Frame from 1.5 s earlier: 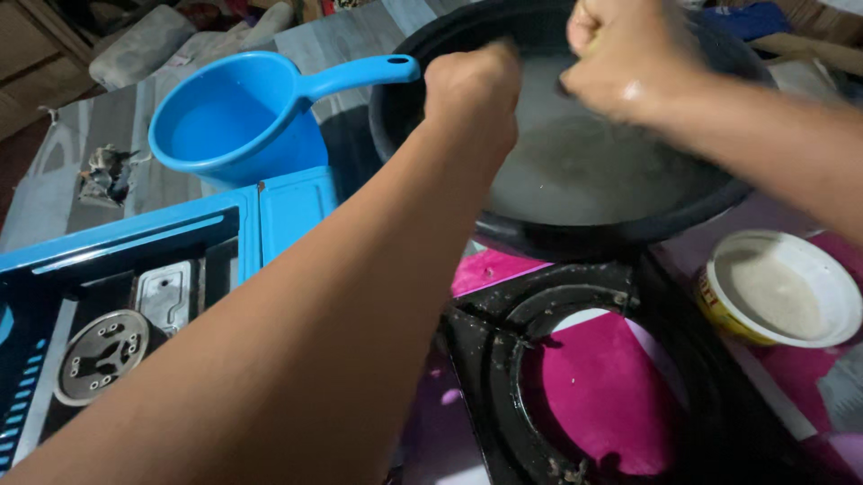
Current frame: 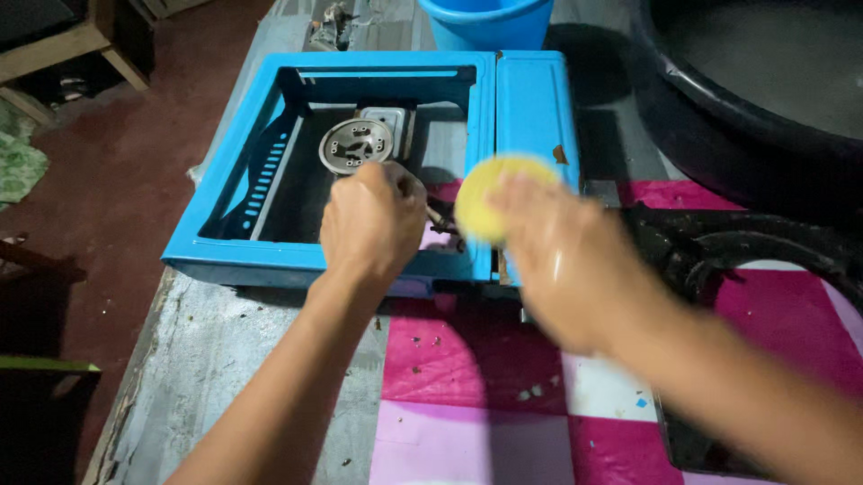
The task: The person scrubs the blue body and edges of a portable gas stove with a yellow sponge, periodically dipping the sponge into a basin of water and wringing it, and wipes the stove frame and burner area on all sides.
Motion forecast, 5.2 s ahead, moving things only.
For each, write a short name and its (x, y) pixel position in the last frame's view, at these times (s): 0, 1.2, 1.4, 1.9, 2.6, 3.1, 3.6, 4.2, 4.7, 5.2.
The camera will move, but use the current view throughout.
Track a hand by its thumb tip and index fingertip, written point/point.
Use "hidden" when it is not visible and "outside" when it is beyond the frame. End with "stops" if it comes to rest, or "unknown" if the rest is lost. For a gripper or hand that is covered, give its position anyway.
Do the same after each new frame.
round yellow sponge: (504, 198) (522, 262) (554, 290) (463, 296) (518, 323) (497, 320) (581, 331) (552, 348) (617, 367) (590, 379)
blue portable gas stove: (387, 164) (399, 171) (398, 169) (401, 179) (419, 176) (416, 176) (414, 183) (400, 186) stops
left hand: (413, 177)/(410, 181) (513, 204)/(442, 215) (509, 202)/(444, 219) (493, 198)/(434, 225) (413, 224)/(387, 232) (409, 223)/(384, 235) (411, 229)/(386, 239) (505, 231)/(455, 207) (504, 230)/(456, 212) (542, 240)/(455, 214)
right hand: (524, 235)/(506, 200) (547, 322)/(518, 271) (571, 335)/(531, 289) (478, 348)/(461, 316) (524, 384)/(503, 355) (506, 377)/(507, 369) (597, 370)/(575, 334) (567, 373)/(560, 346) (634, 373)/(645, 313) (590, 387)/(608, 293)

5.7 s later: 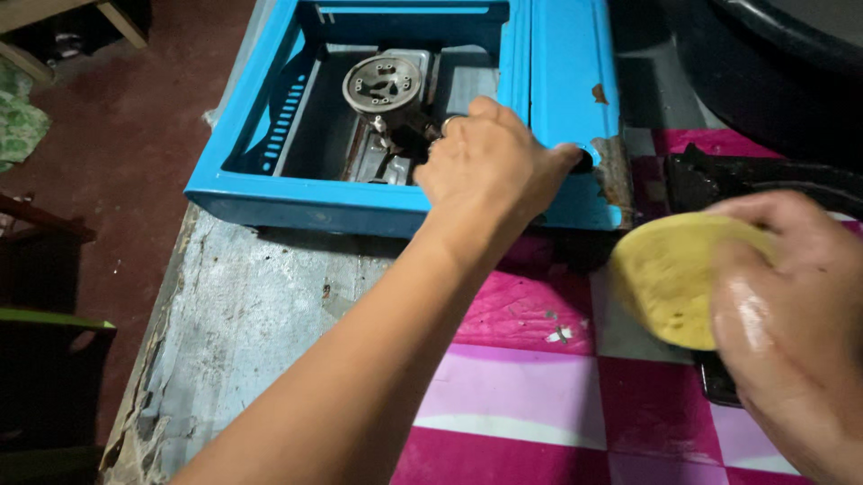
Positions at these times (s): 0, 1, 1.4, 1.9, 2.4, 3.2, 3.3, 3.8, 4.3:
round yellow sponge: (685, 279) (651, 226) (581, 244) (558, 245) (546, 258) (528, 235) (537, 232) (570, 285) (653, 269)
blue portable gas stove: (418, 105) (424, 99) (427, 93) (435, 99) (440, 103) (439, 94) stops
left hand: (579, 151)/(486, 123) (591, 121)/(528, 109) (589, 125)/(522, 104) (600, 108)/(527, 99) (605, 109)/(531, 100) (600, 110)/(529, 102) (598, 110)/(528, 106) (597, 125)/(526, 107) (600, 117)/(531, 106)
right hand: (729, 260)/(713, 224) (619, 267)/(614, 207) (578, 293)/(553, 257) (565, 240)/(569, 219) (554, 254)/(537, 235) (532, 234)/(525, 214) (546, 232)/(539, 213) (596, 286)/(584, 286) (641, 311)/(635, 290)

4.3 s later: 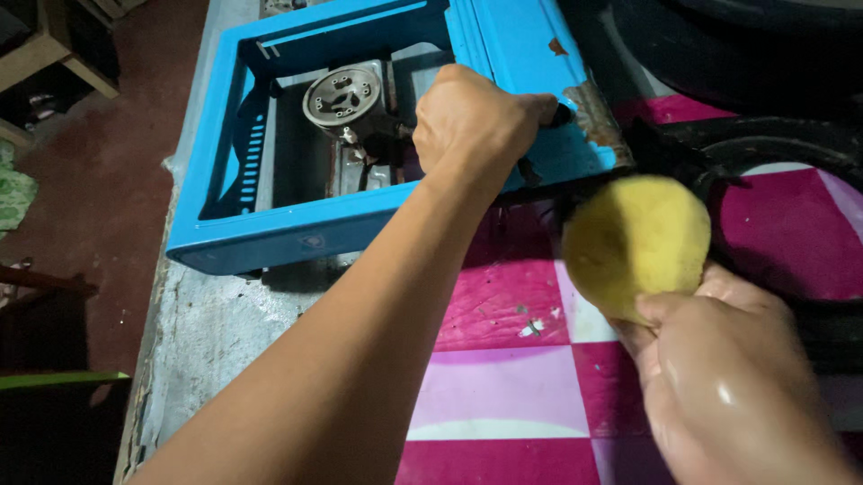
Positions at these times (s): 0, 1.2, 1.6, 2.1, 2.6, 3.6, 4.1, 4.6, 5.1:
round yellow sponge: (636, 247) (570, 223) (479, 165) (405, 189) (522, 181) (226, 263) (265, 236) (222, 285) (279, 263)
blue portable gas stove: (388, 117) (394, 131) (387, 140) (400, 139) (380, 139) (357, 159) (372, 149) (358, 155) (357, 152)
left hand: (550, 108)/(483, 111) (531, 116)/(471, 116) (515, 154)/(471, 125) (414, 167)/(387, 168) (494, 142)/(480, 109) (182, 241)/(181, 263) (266, 245)/(245, 243) (222, 280)/(216, 263) (257, 273)/(279, 274)
right hand: (633, 291)/(623, 271) (604, 238)/(574, 198) (624, 149)/(628, 110) (601, 172)/(618, 121) (631, 150)/(623, 109) (445, 212)/(435, 193) (406, 209)/(398, 197) (395, 210)/(386, 200) (386, 233)/(380, 202)

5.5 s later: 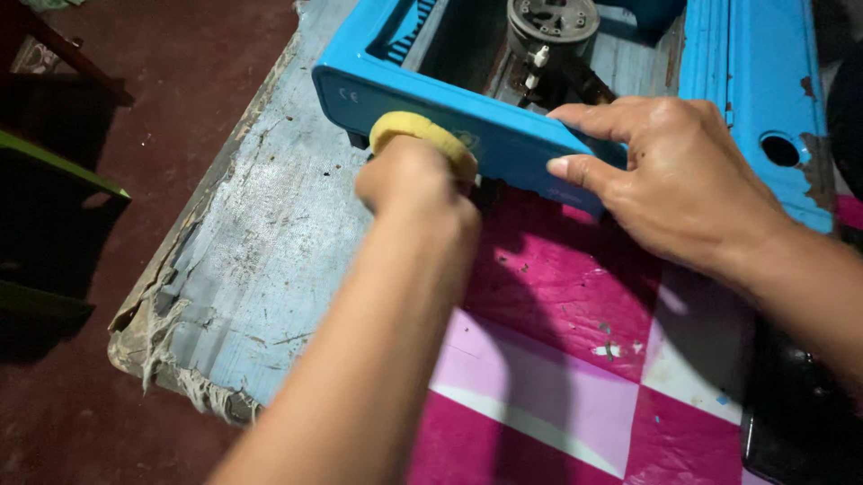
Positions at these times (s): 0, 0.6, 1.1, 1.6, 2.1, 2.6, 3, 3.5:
round yellow sponge: (423, 141) (428, 157) (498, 171) (518, 175) (561, 205) (478, 173) (360, 128) (307, 63)
blue portable gas stove: (587, 57) (578, 51) (573, 50) (579, 53) (577, 53) (572, 57) (583, 57) (563, 84)
left hand: (374, 124)/(388, 119) (407, 151)/(411, 138) (466, 169)/(458, 164) (499, 170)/(497, 157) (542, 198)/(550, 192) (459, 187)/(484, 183) (333, 132)/(362, 126) (269, 25)/(281, 16)
right hand: (555, 168)/(548, 117) (546, 169)/(541, 121) (532, 146)/(525, 103) (530, 141)/(526, 97) (536, 161)/(527, 119) (582, 159)/(542, 137) (575, 188)/(547, 142) (535, 227)/(559, 205)

